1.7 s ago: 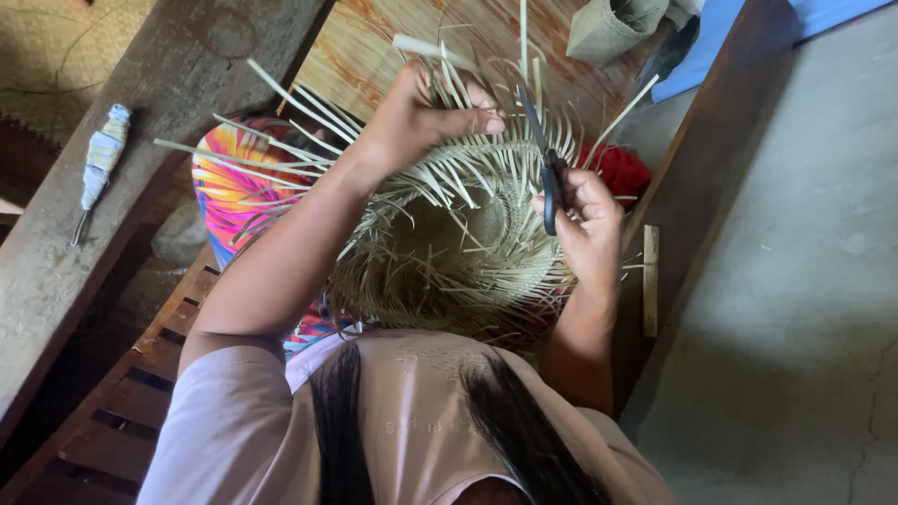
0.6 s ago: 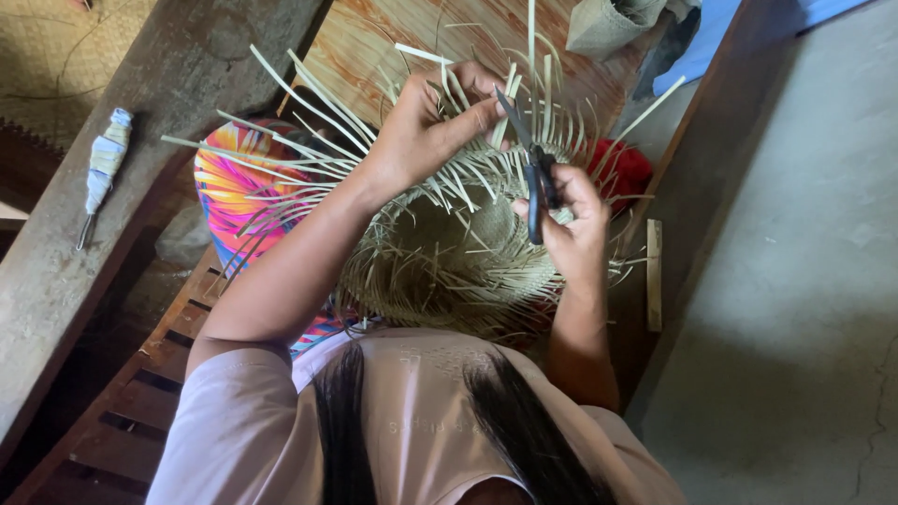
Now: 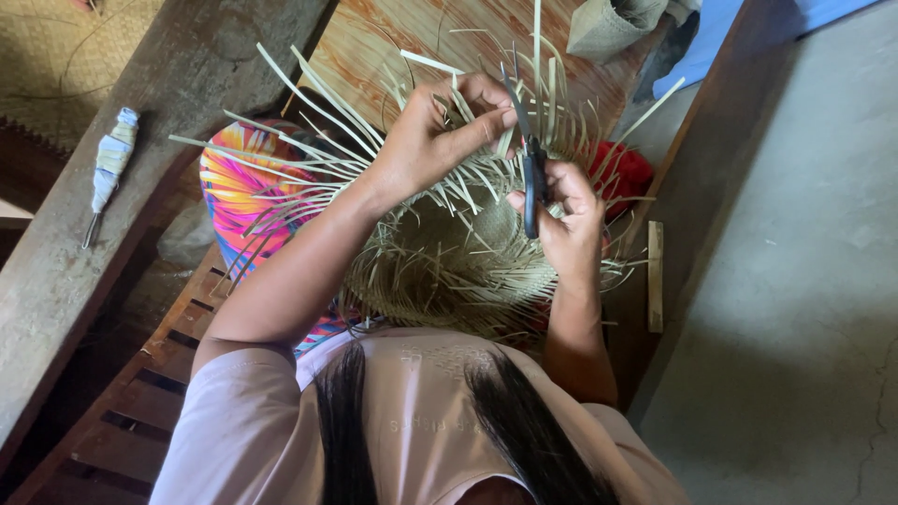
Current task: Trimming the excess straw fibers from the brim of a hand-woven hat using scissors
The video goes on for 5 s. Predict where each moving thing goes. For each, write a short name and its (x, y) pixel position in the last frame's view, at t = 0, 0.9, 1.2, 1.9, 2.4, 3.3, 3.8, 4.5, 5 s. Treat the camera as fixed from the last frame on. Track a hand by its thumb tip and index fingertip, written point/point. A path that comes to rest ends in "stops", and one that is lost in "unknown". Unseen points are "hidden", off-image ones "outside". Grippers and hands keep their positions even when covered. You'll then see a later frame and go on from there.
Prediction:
black-handled scissors: (530, 151) (573, 137) (529, 109) (518, 86) (522, 79) (499, 152) (499, 144) (501, 141) (519, 134)
woven straw hat: (457, 227) (452, 230) (446, 232) (427, 233) (430, 231) (453, 230) stops
left hand: (515, 119)/(515, 124) (501, 117)/(505, 115) (500, 119)/(505, 111) (425, 87)/(448, 49) (437, 112)/(434, 108) (455, 93)/(451, 88) (467, 105)/(457, 99) (468, 103)/(466, 108) (463, 118)/(448, 87)
right hand: (509, 198)/(528, 172) (531, 178)/(548, 157) (496, 151)/(516, 129) (486, 136)/(508, 125) (485, 131)/(508, 119) (487, 202)/(502, 183) (487, 193)/(504, 171) (489, 184)/(505, 177) (502, 174)/(513, 165)

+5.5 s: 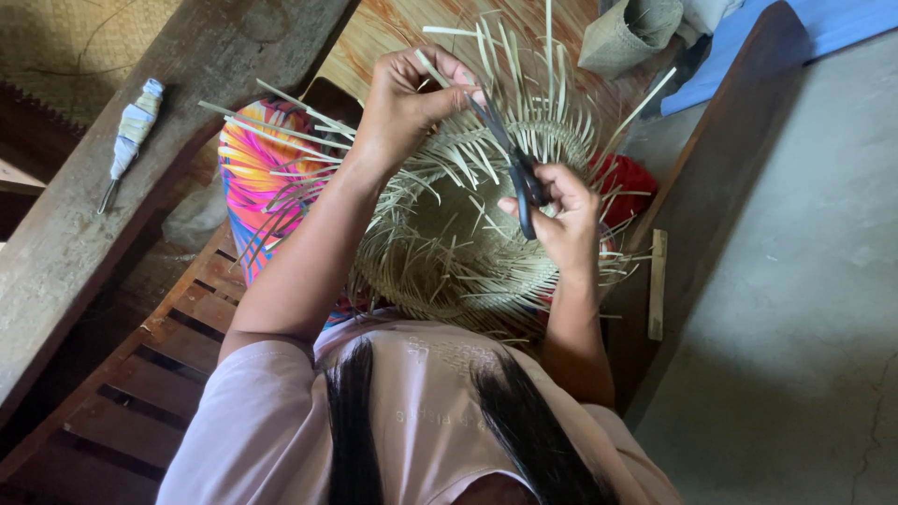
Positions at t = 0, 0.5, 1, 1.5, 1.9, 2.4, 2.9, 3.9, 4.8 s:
black-handled scissors: (515, 160) (519, 149) (519, 148) (543, 140) (559, 151) (553, 158) (543, 158) (522, 167) (494, 156)
left hand: (485, 94)/(471, 84) (494, 118)/(484, 110) (494, 130)/(483, 122) (486, 118)/(469, 107) (489, 105)/(449, 100) (485, 104)/(463, 89) (479, 92)/(465, 88) (487, 135)/(483, 70) (459, 87)/(448, 82)
right hand: (506, 203)/(522, 189) (508, 193)/(526, 172) (506, 190)/(525, 172) (530, 171)/(539, 164) (548, 182)/(552, 172) (533, 191)/(545, 179) (530, 189)/(536, 182) (508, 204)/(517, 204) (483, 194)/(499, 183)

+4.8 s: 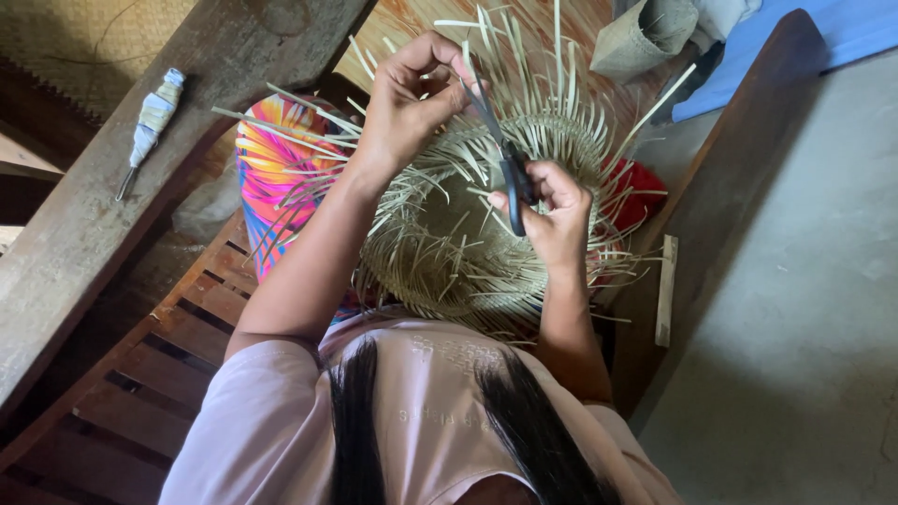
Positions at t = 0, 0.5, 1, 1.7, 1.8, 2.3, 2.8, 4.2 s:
black-handled scissors: (509, 156) (511, 145) (519, 158) (524, 155) (526, 157) (525, 156) (524, 167) (459, 246)
woven straw hat: (474, 217) (467, 219) (471, 215) (475, 214) (475, 214) (473, 214) (467, 203) (482, 234)
left hand: (480, 86)/(469, 80) (481, 109)/(475, 103) (484, 98)/(467, 89) (491, 114)/(475, 124) (492, 115)/(483, 122) (492, 124)/(487, 134) (438, 90)/(437, 41) (476, 129)/(447, 107)
right hand: (496, 193)/(513, 183) (497, 187)/(514, 169) (509, 199)/(526, 182) (513, 198)/(531, 176) (515, 201)/(536, 178) (512, 197)/(530, 175) (510, 191)/(513, 189) (449, 263)/(469, 257)

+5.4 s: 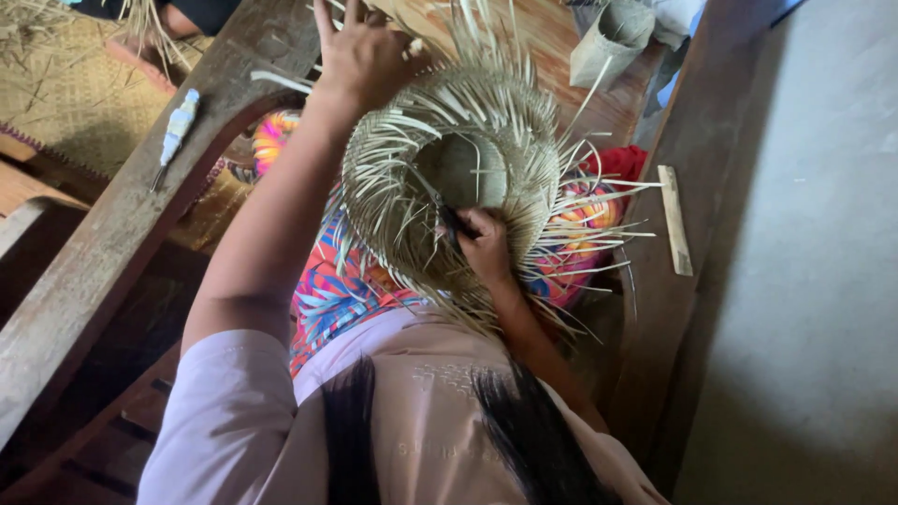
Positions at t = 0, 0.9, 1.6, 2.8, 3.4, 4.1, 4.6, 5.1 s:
black-handled scissors: (445, 210) (447, 204) (572, 162) (567, 119) (573, 121) (581, 112) (605, 97) (530, 86)
woven straw hat: (452, 178) (458, 180) (454, 184) (437, 178) (444, 160) (463, 154) (469, 123) (453, 115)
left hand: (442, 54)/(405, 54) (450, 85)/(454, 55) (448, 64)/(437, 47) (414, 75)/(413, 41) (436, 52)/(430, 38) (488, 40)/(468, 44) (490, 18)/(479, 19) outside
right hand: (441, 230)/(454, 224) (438, 227)/(448, 222) (553, 187)/(562, 170) (535, 133)/(554, 132) (540, 134)/(566, 138) (543, 123)/(568, 127) (572, 126)/(607, 105) (505, 125)/(519, 104)

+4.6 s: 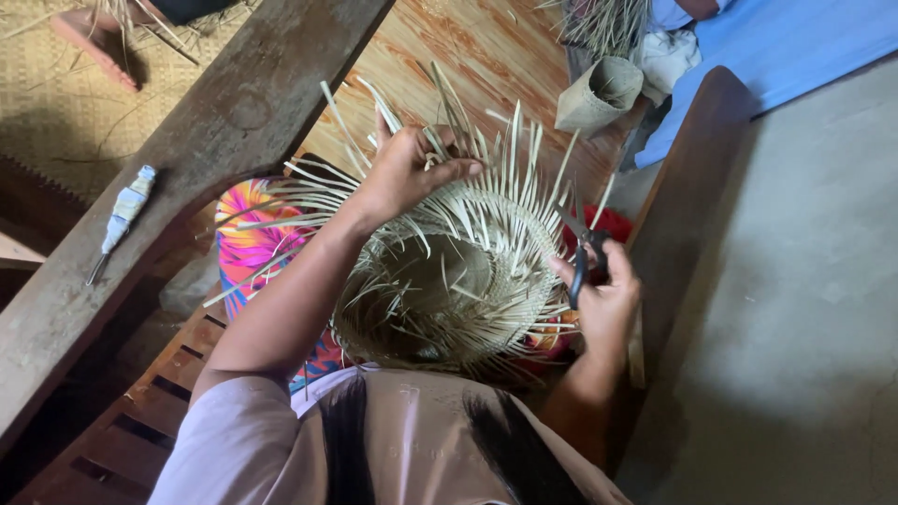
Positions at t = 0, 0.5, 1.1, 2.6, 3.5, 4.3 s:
black-handled scissors: (584, 243) (512, 228) (489, 188) (487, 180) (506, 172) (490, 183)
woven straw hat: (446, 274) (431, 264) (428, 259) (421, 264) (432, 265) (424, 265)
left hand: (480, 174)/(470, 169) (466, 146)/(459, 146) (452, 140)/(440, 134) (467, 157)/(461, 151) (431, 140)/(431, 132) (440, 146)/(431, 137)
right hand: (549, 264)/(585, 249) (483, 264)/(500, 241) (462, 227)/(484, 210) (466, 217)/(488, 207) (482, 204)/(493, 203) (472, 216)/(483, 210)

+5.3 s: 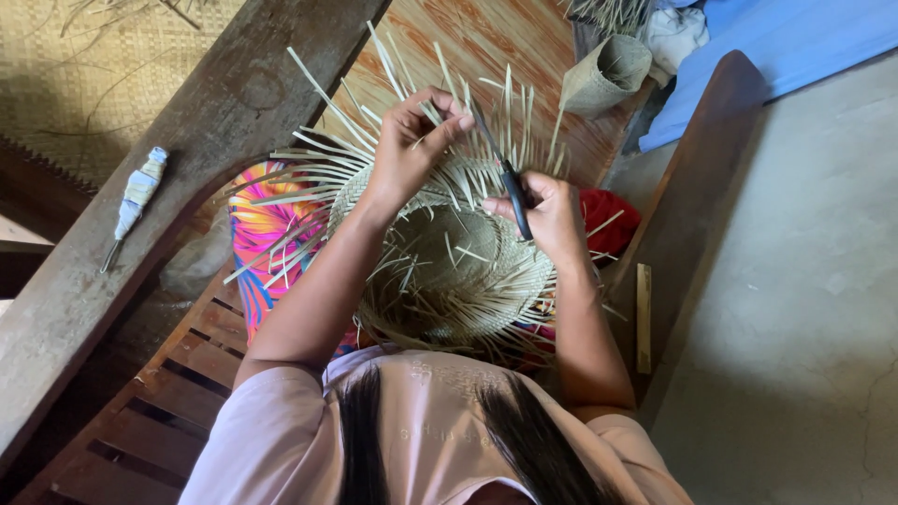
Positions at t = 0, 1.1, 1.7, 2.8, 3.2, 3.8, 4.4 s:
black-handled scissors: (508, 173) (509, 164) (504, 162) (516, 166) (487, 174) (484, 171) (480, 162)
left hand: (471, 120)/(467, 124) (475, 126)/(471, 126) (477, 128)/(476, 134) (452, 129)/(445, 119) (446, 122)/(442, 117) (447, 123)/(440, 127) (456, 129)/(448, 136)
right hand: (486, 204)/(501, 199) (488, 194)/(499, 189) (482, 194)/(498, 189) (488, 196)/(503, 196) (466, 207)/(486, 202) (461, 203)/(475, 192) (459, 196)/(471, 188)

